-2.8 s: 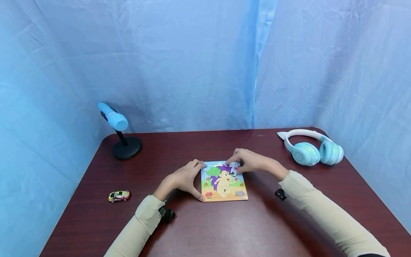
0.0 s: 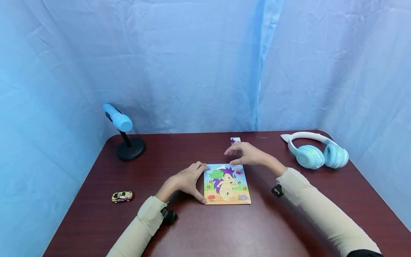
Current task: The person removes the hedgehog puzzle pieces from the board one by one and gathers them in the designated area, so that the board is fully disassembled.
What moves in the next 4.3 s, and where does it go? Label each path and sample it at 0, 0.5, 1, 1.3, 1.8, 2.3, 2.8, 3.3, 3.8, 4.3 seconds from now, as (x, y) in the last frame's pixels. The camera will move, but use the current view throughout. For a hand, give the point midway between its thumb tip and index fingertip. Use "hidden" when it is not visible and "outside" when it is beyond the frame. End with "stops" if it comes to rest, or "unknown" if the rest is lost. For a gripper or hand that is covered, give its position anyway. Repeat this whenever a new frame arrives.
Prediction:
green and purple edge puzzle piece: (225, 171) (225, 171) (225, 170) (225, 171) (225, 171) (225, 171) (225, 171) (225, 170) (223, 159) (220, 145)
right hand: (231, 159) (227, 171) (225, 172) (225, 172) (225, 171) (225, 172) (226, 172) (227, 172) (226, 159) (224, 144)

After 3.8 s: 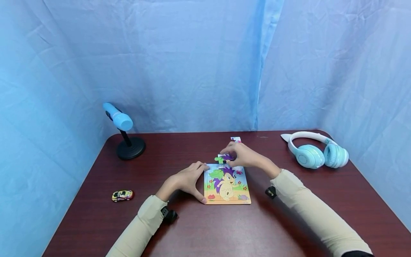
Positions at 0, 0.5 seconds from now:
green and purple edge puzzle piece: (223, 158) (220, 144)
right hand: (226, 158) (224, 144)

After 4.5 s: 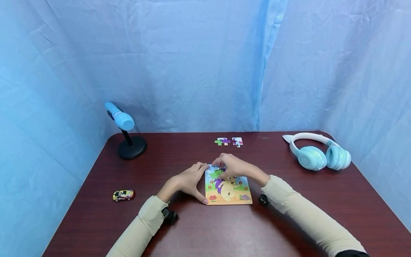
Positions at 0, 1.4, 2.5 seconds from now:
blue and green corner puzzle piece: (215, 172) (214, 171) (207, 147)
right hand: (218, 171) (219, 172) (212, 146)

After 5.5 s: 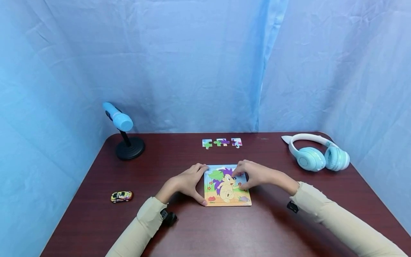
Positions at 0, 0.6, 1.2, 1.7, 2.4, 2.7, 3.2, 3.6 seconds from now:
blue and beige edge puzzle piece: (238, 183) (238, 184) (238, 183) (238, 183) (238, 184) (238, 179) (237, 156) (237, 153)
right hand: (238, 182) (238, 183) (237, 183) (235, 184) (237, 184) (237, 177) (239, 156) (239, 153)

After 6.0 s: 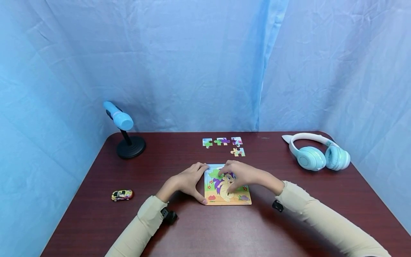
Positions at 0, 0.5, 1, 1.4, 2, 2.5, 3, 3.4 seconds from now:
beige centre puzzle piece: (226, 184) (226, 184) (226, 184) (225, 184) (225, 184) (226, 183) (226, 168) (225, 155)
right hand: (226, 183) (225, 186) (225, 187) (225, 186) (224, 185) (227, 183) (226, 167) (226, 155)

